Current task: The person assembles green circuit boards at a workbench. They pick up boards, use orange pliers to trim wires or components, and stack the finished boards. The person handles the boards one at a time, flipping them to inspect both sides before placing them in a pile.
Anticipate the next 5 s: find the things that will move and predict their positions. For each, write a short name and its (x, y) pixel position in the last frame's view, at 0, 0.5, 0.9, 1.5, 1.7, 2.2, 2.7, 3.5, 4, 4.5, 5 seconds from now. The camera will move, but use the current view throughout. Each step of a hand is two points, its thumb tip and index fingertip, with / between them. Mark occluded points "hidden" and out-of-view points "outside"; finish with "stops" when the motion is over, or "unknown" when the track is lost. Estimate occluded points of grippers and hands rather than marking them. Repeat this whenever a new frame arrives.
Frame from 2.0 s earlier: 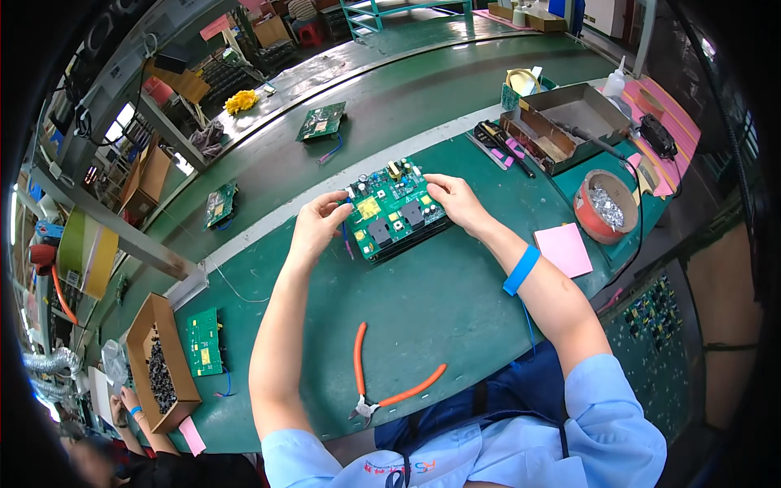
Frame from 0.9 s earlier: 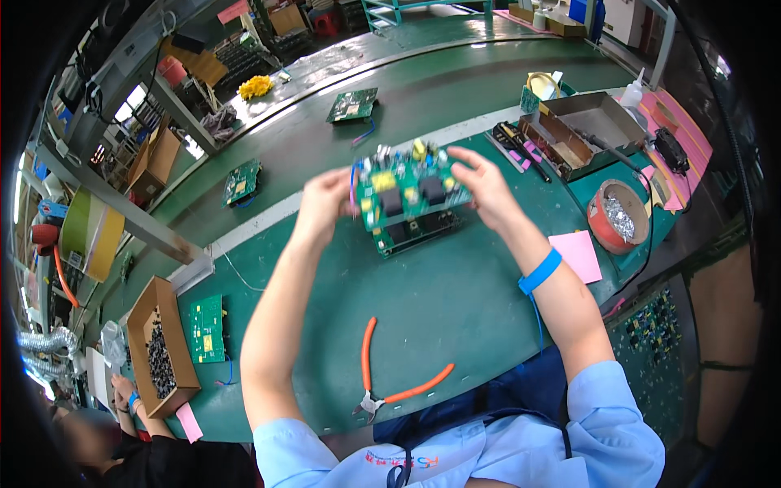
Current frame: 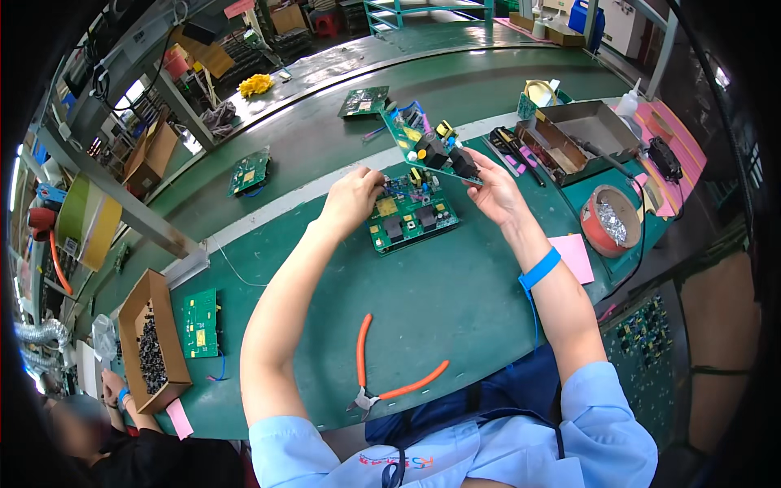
green circuit board with blue wire: (430, 146) (413, 179) (414, 179) (415, 177) (407, 196) (404, 202) stops
green circuit board with blue wire: (365, 101) (365, 101) (365, 101) (365, 101) (365, 101) (365, 101) (365, 101) (391, 84) (379, 55) (305, 96) (332, 340)
green circuit board with blue wire: (250, 172) (250, 172) (250, 172) (250, 172) (250, 172) (250, 172) (250, 172) (291, 141) (261, 244) stops
left hand: (379, 190)/(381, 184) (344, 194)/(348, 190) (378, 209)/(368, 196) (373, 213)/(374, 210) (365, 220)/(368, 216) (362, 206)/(364, 210) (293, 189)/(280, 184) (268, 175)/(269, 173) (234, 286)/(233, 279) (227, 290)/(250, 283) (295, 324)/(307, 297)
right hand: (474, 164)/(465, 149) (459, 177)/(449, 165) (457, 179)/(448, 167) (459, 176)/(450, 165) (448, 184)/(441, 170) (451, 182)/(452, 166) (417, 83)/(415, 80) (428, 92)/(429, 97) (433, 74)/(431, 76) (453, 120)/(429, 120) (417, 255)/(405, 232)

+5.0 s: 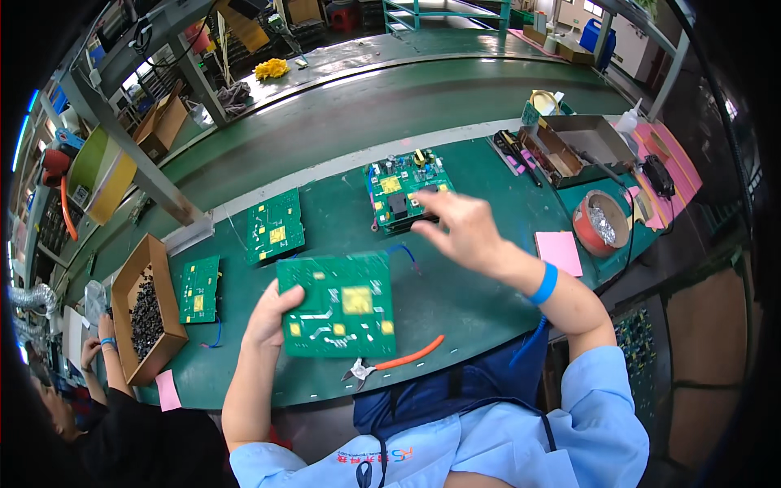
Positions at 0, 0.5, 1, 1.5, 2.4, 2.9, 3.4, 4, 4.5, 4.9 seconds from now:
green circuit board with blue wire: (408, 185) (408, 185) (415, 181) (411, 182) (412, 174) (429, 162) (440, 153) (448, 148) stops
stack of green circuit boards: (403, 223) (403, 223) (426, 211) (423, 212) (425, 205) (441, 193) (456, 179) (449, 179) stops
green circuit board with blue wire: (337, 305) (264, 264) (278, 261) (294, 265) (291, 269) (292, 267) (290, 268) (280, 259) (272, 254) (264, 250)
orange-handled cutting pliers: (382, 359) (382, 359) (382, 359) (382, 359) (382, 359) (382, 359) (382, 359) (382, 359) (340, 329) (308, 289)
left hand: (302, 288)/(314, 266) (227, 264)/(257, 253) (233, 263)/(258, 251) (245, 260)/(272, 248) (235, 259)/(276, 242) (238, 259)/(276, 242) (237, 259)/(274, 243) (225, 258)/(263, 241) (220, 258)/(251, 240) (223, 258)/(245, 236)
right hand: (423, 232)/(414, 210) (385, 240)/(377, 223) (386, 229)/(384, 216) (384, 232)/(382, 217) (388, 226)/(385, 211) (403, 207)/(401, 194) (418, 189)/(417, 180) (413, 359)/(359, 329) (366, 330)/(338, 309) (313, 288)/(308, 262)

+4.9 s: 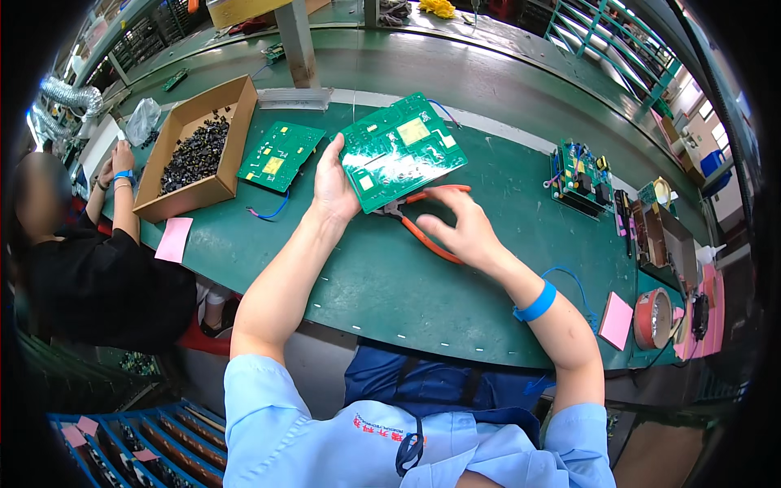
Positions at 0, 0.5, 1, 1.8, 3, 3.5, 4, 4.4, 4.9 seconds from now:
green circuit board with blue wire: (400, 151) (432, 162) (472, 174) (566, 254) (575, 253) (577, 243) stops
green circuit board with blue wire: (404, 124) (404, 124) (404, 124) (390, 134) (397, 133) (409, 133) (408, 136) (410, 134) (410, 128)
left hand: (342, 133)/(377, 128) (355, 135)/(406, 133) (391, 153)/(422, 159) (359, 144)/(352, 147) (353, 136)/(360, 138) (373, 139)/(379, 139) (387, 141)/(389, 142) (388, 140)/(390, 140) (385, 134)/(388, 134)
right hand: (424, 218)/(427, 191) (475, 178)/(461, 160) (530, 185)/(506, 162) (557, 288)/(563, 255) (565, 220)/(566, 221) (577, 247)/(576, 239) (590, 261)/(584, 241) (591, 256)/(584, 241) (587, 242)/(584, 241)

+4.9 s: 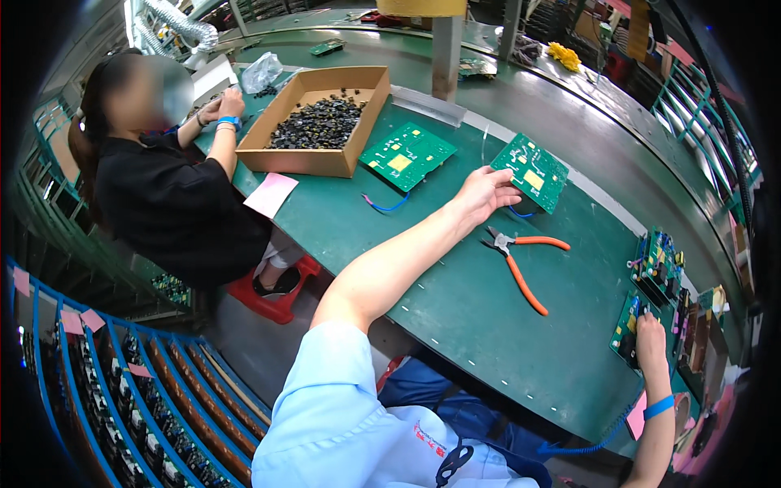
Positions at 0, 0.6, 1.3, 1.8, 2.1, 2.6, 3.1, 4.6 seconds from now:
green circuit board with blue wire: (530, 172) (559, 179) (565, 216) (570, 249) (567, 251) (563, 207) (542, 165) (548, 191)
orange-handled cutting pliers: (522, 256) (522, 256) (522, 256) (522, 256) (522, 256) (522, 256) (522, 253) (578, 263)
left hand: (509, 171)/(510, 171) (520, 183)/(527, 178) (524, 197)/(534, 207) (539, 217)/(545, 224) (544, 226)/(546, 213) (531, 192)/(528, 173) (512, 180)/(508, 157) (522, 205)/(515, 181)
right hand: (643, 327)/(641, 326) (628, 318)/(637, 315) (617, 284)/(607, 275) (608, 286)/(600, 274) (605, 286)/(599, 274) (566, 299)/(580, 268) (514, 292)/(529, 244) (577, 293)/(594, 265)

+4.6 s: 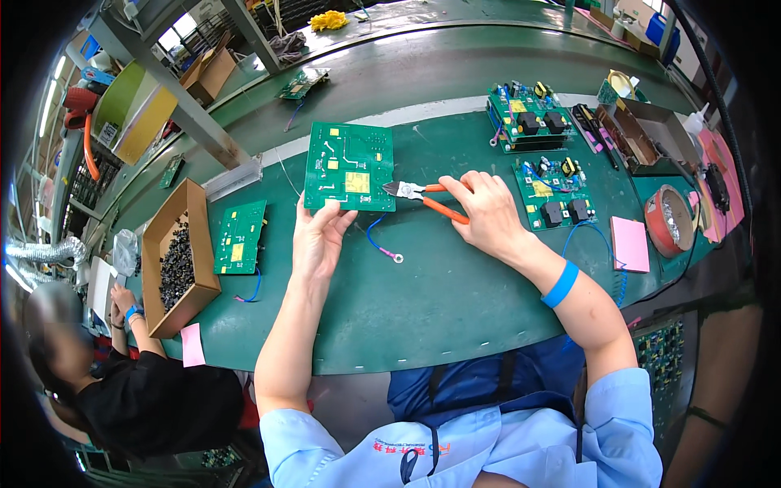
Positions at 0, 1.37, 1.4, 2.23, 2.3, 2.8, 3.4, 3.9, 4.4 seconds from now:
green circuit board with blue wire: (350, 166) (358, 169) (358, 169) (340, 153) (340, 150) (384, 184) (422, 187) (415, 207) (406, 196)
orange-handled cutting pliers: (430, 196) (403, 330) (401, 331) (394, 292) stops
left hand: (335, 202)/(320, 184) (325, 202)/(323, 189) (325, 203)/(323, 189) (315, 195)/(315, 180) (320, 195)/(313, 175) (333, 232)/(327, 216) (353, 205)/(362, 189) (378, 221)/(389, 213) (369, 213)/(380, 203)
right hand: (459, 216)/(448, 183) (434, 339)/(402, 306) (432, 344)/(401, 309) (418, 311)/(406, 285) (424, 294)/(416, 271) (479, 137)/(427, 142) (473, 177)/(464, 157) (464, 191)/(458, 172) (441, 243)/(426, 226)

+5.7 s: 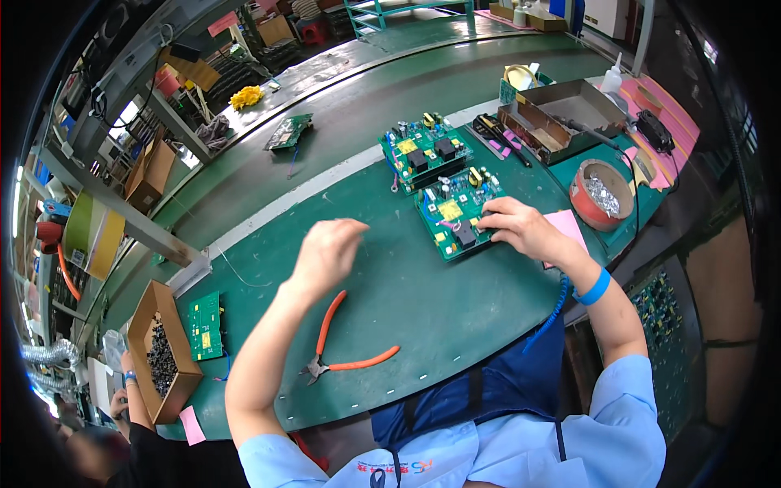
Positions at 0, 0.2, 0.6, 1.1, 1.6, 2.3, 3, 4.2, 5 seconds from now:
green circuit board with blue wire: (289, 132) (289, 132) (289, 132) (300, 125) (305, 128) (266, 147) (269, 240) (279, 246) (285, 244)
orange-handled cutting pliers: (334, 349) (334, 349) (334, 349) (334, 349) (334, 349) (334, 349) (334, 349) (348, 265) (352, 265)
left hand: (355, 241)/(363, 230) (302, 197)/(301, 190) (301, 151)/(289, 154) (308, 136)/(298, 145) (297, 128)/(303, 127) (262, 178)/(266, 165) (269, 273)/(274, 257) (288, 281)/(291, 265) (292, 281)/(295, 265)
right hand: (498, 238)/(484, 224) (492, 249)/(478, 222) (403, 324)/(388, 311) (408, 331)/(389, 316) (410, 332)/(390, 318) (410, 328)/(388, 312) (370, 367)/(328, 321) (382, 275)/(362, 236) (383, 283)/(364, 247)

